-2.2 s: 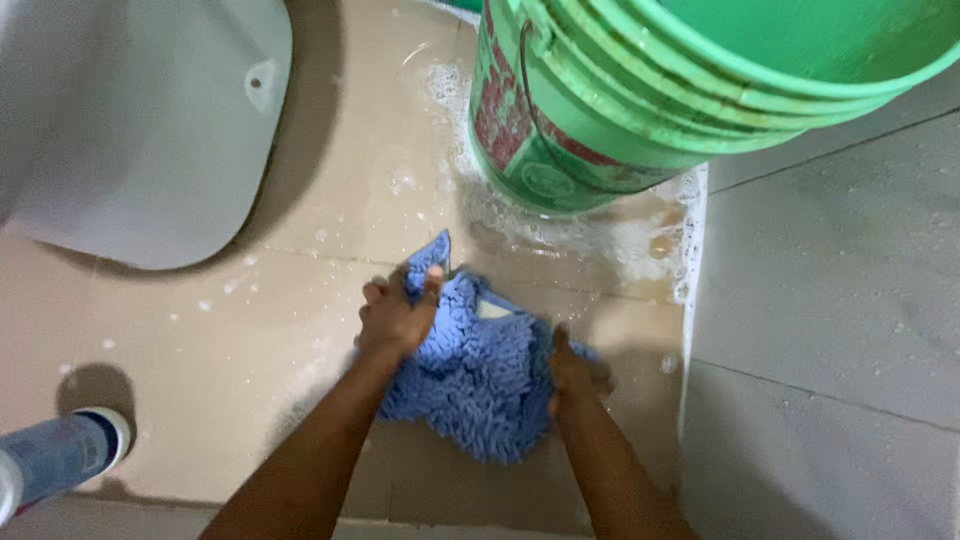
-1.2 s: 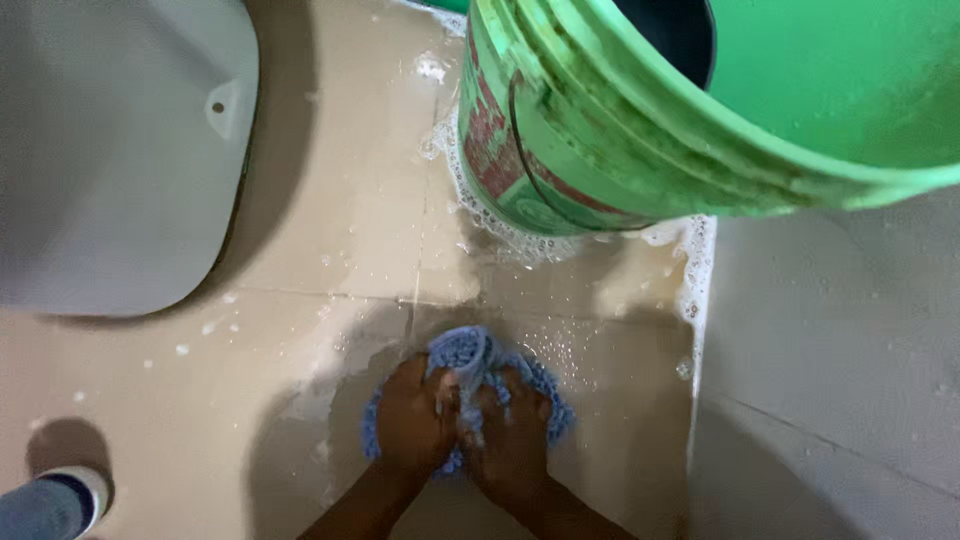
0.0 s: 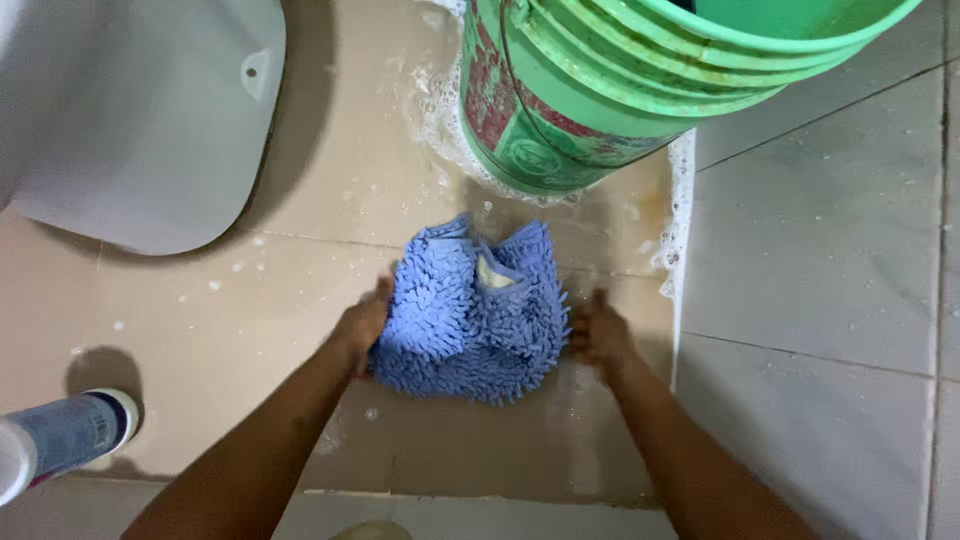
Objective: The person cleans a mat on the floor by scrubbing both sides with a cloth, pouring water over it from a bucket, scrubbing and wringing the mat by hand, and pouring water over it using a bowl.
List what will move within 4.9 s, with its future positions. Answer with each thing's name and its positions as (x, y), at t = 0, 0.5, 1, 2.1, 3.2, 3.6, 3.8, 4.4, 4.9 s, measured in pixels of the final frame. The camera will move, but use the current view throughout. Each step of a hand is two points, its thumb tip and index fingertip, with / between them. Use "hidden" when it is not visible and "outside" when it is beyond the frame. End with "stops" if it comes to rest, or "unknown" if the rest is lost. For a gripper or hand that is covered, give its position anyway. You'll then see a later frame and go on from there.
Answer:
blue shaggy mat: (470, 318) (464, 337) (469, 299) (477, 317) (466, 306) (464, 300) (470, 288) (477, 297) (448, 302)
left hand: (389, 265)/(386, 295) (462, 294)/(427, 328) (473, 301)/(471, 273) (448, 231)/(442, 237) (492, 319)/(488, 297) (486, 281)/(484, 260) (487, 251)/(479, 250) (474, 240)/(416, 231) (399, 218)/(420, 248)
right hand: (594, 286)/(571, 302) (494, 363)/(516, 318) (485, 305)/(500, 277) (467, 236)/(472, 238) (507, 340)/(506, 301) (497, 315)/(500, 283) (503, 286)/(510, 256) (512, 250)/(554, 254) (473, 317)/(503, 231)

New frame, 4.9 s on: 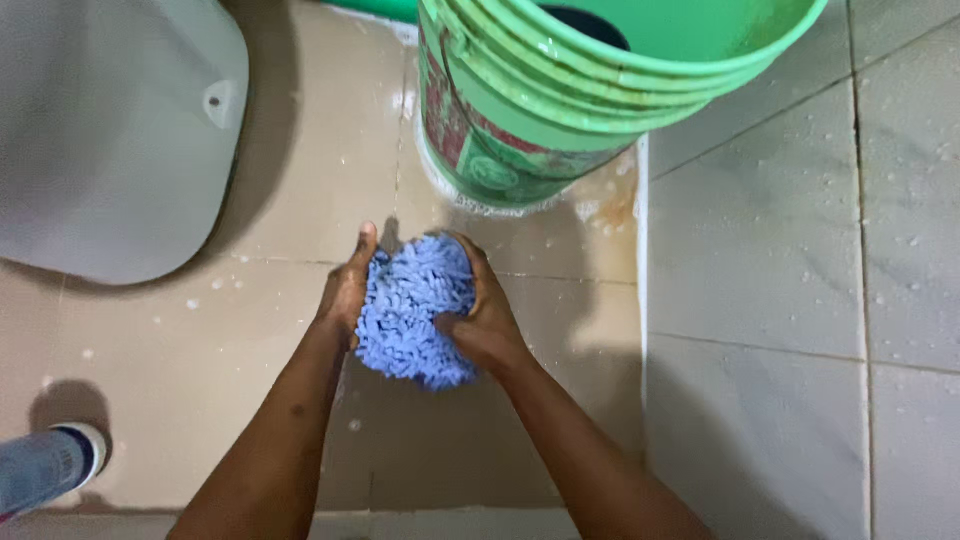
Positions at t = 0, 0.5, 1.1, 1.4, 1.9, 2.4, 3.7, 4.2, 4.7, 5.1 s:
blue shaggy mat: (418, 310) (443, 344) (439, 372) (442, 365) (442, 351) (448, 324) (454, 301) (445, 288) (431, 305) (429, 306)
left hand: (366, 235)/(391, 262) (435, 327)/(416, 317) (424, 283)/(412, 291) (420, 261)/(405, 266) (395, 247)/(414, 278) (426, 312)/(413, 288) (408, 220)/(397, 235) (363, 210)/(398, 242) (438, 313)/(409, 299) (413, 263)/(406, 271)
right hand: (441, 322)/(464, 240) (430, 371)/(440, 342) (435, 302)/(444, 301) (446, 265)/(467, 259) (451, 300)/(463, 270) (447, 345)/(454, 316) (485, 237)/(521, 232) (499, 236)/(494, 246) (420, 375)/(428, 324) (433, 309)/(432, 289)

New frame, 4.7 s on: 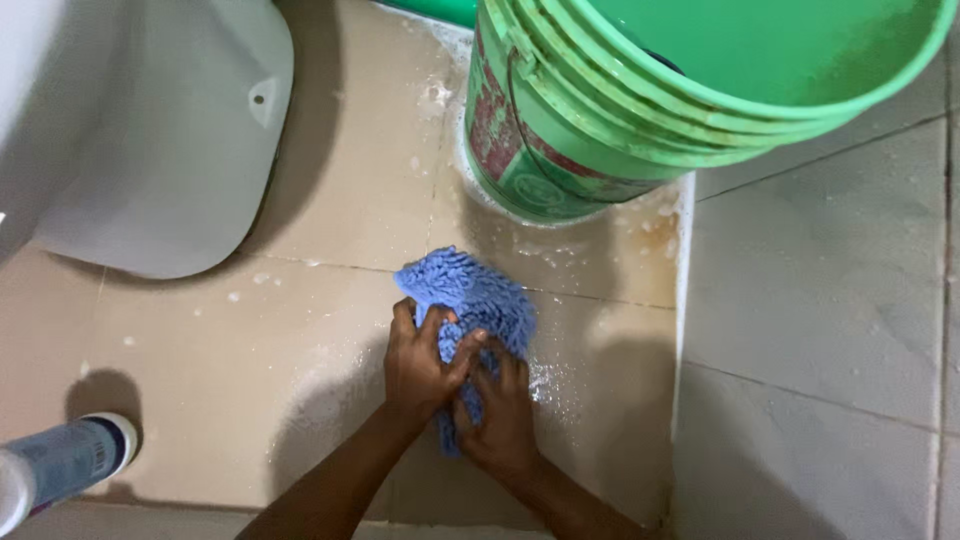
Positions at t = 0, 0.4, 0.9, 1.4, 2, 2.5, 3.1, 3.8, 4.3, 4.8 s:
blue shaggy mat: (468, 322) (463, 320) (459, 320) (466, 339) (458, 346) (461, 356) (466, 368) (466, 344) (477, 339) (481, 328)
left hand: (476, 333)/(446, 314) (451, 275)/(442, 280) (454, 245)/(438, 248) (472, 206)/(452, 222) (494, 344)/(479, 342) (460, 333)/(446, 317) (451, 271)/(435, 284) (456, 254)/(429, 267) (492, 332)/(473, 330) (488, 281)/(478, 296)
right hand: (453, 394)/(464, 341) (468, 324)/(467, 302) (479, 260)/(485, 278) (487, 218)/(522, 211) (499, 350)/(516, 351) (477, 345)/(475, 312) (467, 265)/(479, 274) (498, 290)/(528, 252) (482, 376)/(486, 337) (484, 331)/(500, 307)

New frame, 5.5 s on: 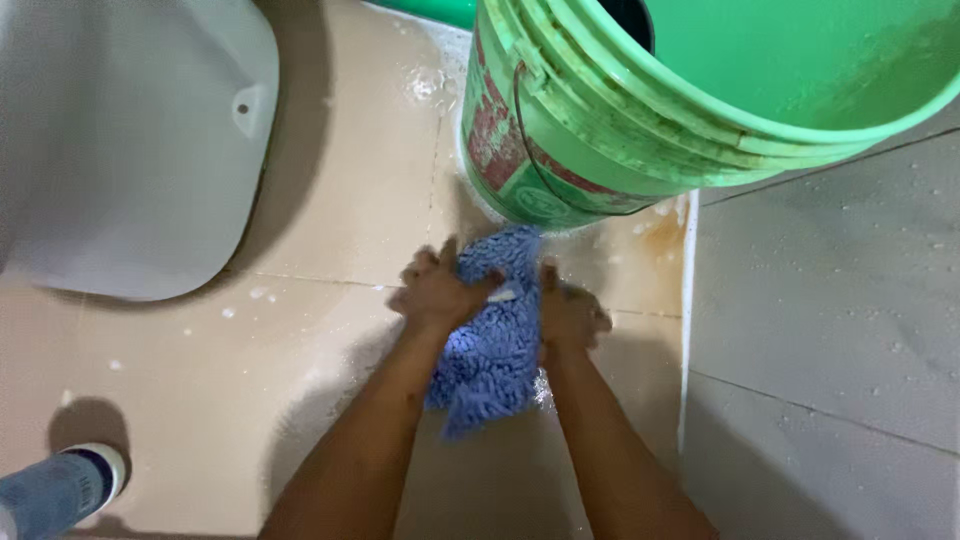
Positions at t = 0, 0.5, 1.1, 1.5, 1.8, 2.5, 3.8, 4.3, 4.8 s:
blue shaggy mat: (490, 333) (491, 311) (471, 361) (471, 361) (472, 374) (474, 364) (464, 342) (469, 331) (487, 342)
left hand: (501, 282)/(449, 243) (461, 257)/(464, 293) (472, 391)/(467, 349) (480, 332)/(465, 328) (485, 301)/(459, 319) (447, 270)/(421, 290) (465, 287)/(452, 283) (461, 262)/(404, 249) (468, 276)/(440, 275)
right hand: (538, 262)/(562, 295) (491, 286)/(525, 279) (468, 403)/(474, 360) (480, 363)/(490, 327) (489, 300)/(496, 299) (514, 305)/(480, 344) (479, 301)/(491, 290) (494, 277)/(532, 260) (504, 307)/(521, 270)

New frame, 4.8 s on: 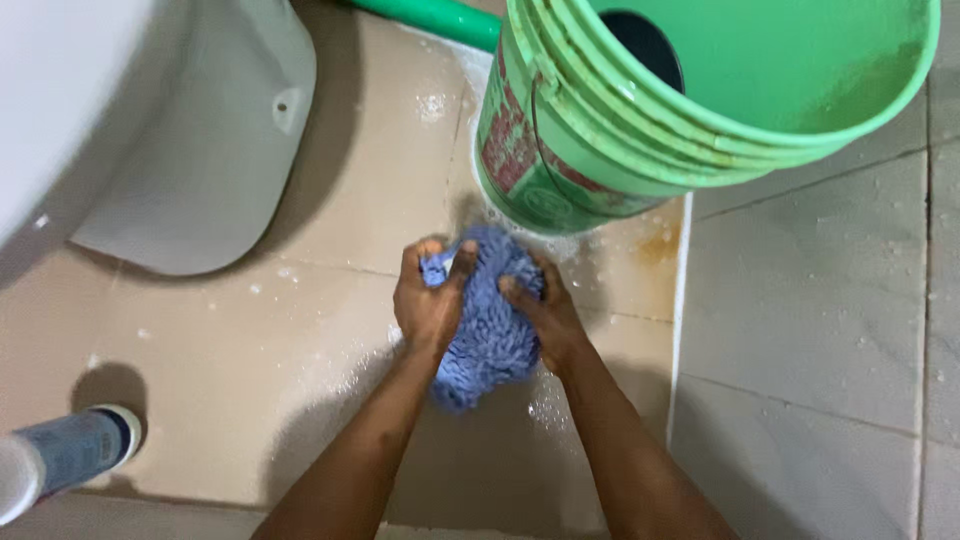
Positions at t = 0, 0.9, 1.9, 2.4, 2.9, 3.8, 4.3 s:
blue shaggy mat: (483, 318) (462, 383) (463, 383) (487, 324) (471, 346) (479, 341) (493, 346)
left hand: (471, 254)/(445, 259) (464, 344)/(457, 350) (434, 292)/(388, 317) (498, 324)/(453, 304) (474, 315)/(469, 301) (453, 299)/(450, 291) (417, 334)/(453, 305)
right hand: (500, 285)/(517, 260) (466, 361)/(482, 351) (500, 317)/(509, 324) (517, 307)/(541, 298) (482, 344)/(485, 314) (525, 304)/(527, 292) (530, 342)/(533, 340)

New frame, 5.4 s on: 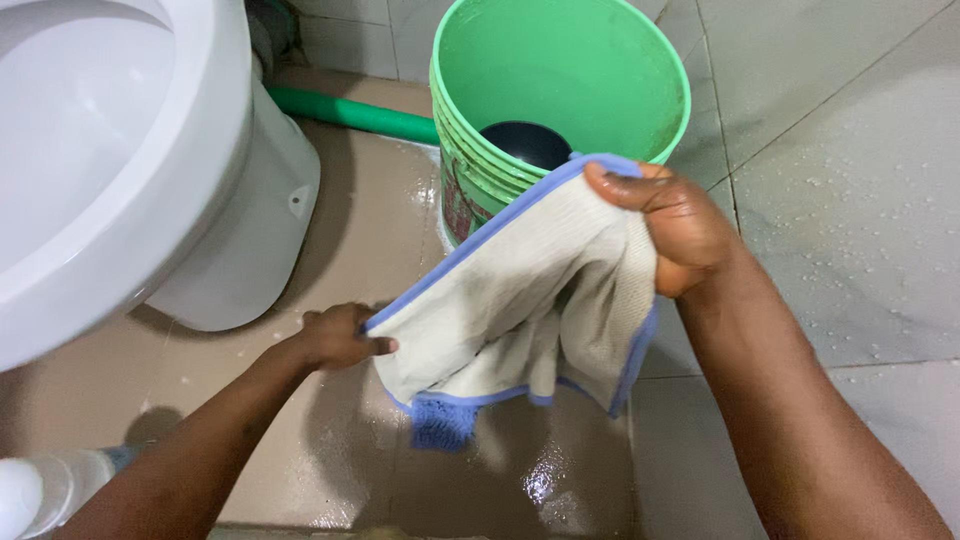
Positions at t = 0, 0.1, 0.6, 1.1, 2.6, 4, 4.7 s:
blue shaggy mat: (525, 300) (531, 297) (541, 234) (444, 340) (439, 274) (438, 351) (423, 390)
dark plastic bowl: (525, 145) (525, 145) (525, 145) (525, 145) (542, 178) (556, 90) (479, 310)
left hand: (398, 349)/(395, 312) (388, 350)/(377, 330) (332, 190)/(334, 201) (327, 410)/(321, 394) (471, 190)/(488, 120) (358, 320)/(344, 310) (402, 339)/(406, 349)
right hand: (594, 174)/(567, 176) (627, 160)/(594, 161) (766, 162)/(759, 167) (584, 406)/(575, 393) (508, 148)/(498, 140) (607, 88)/(616, 79) (541, 266)/(545, 248)

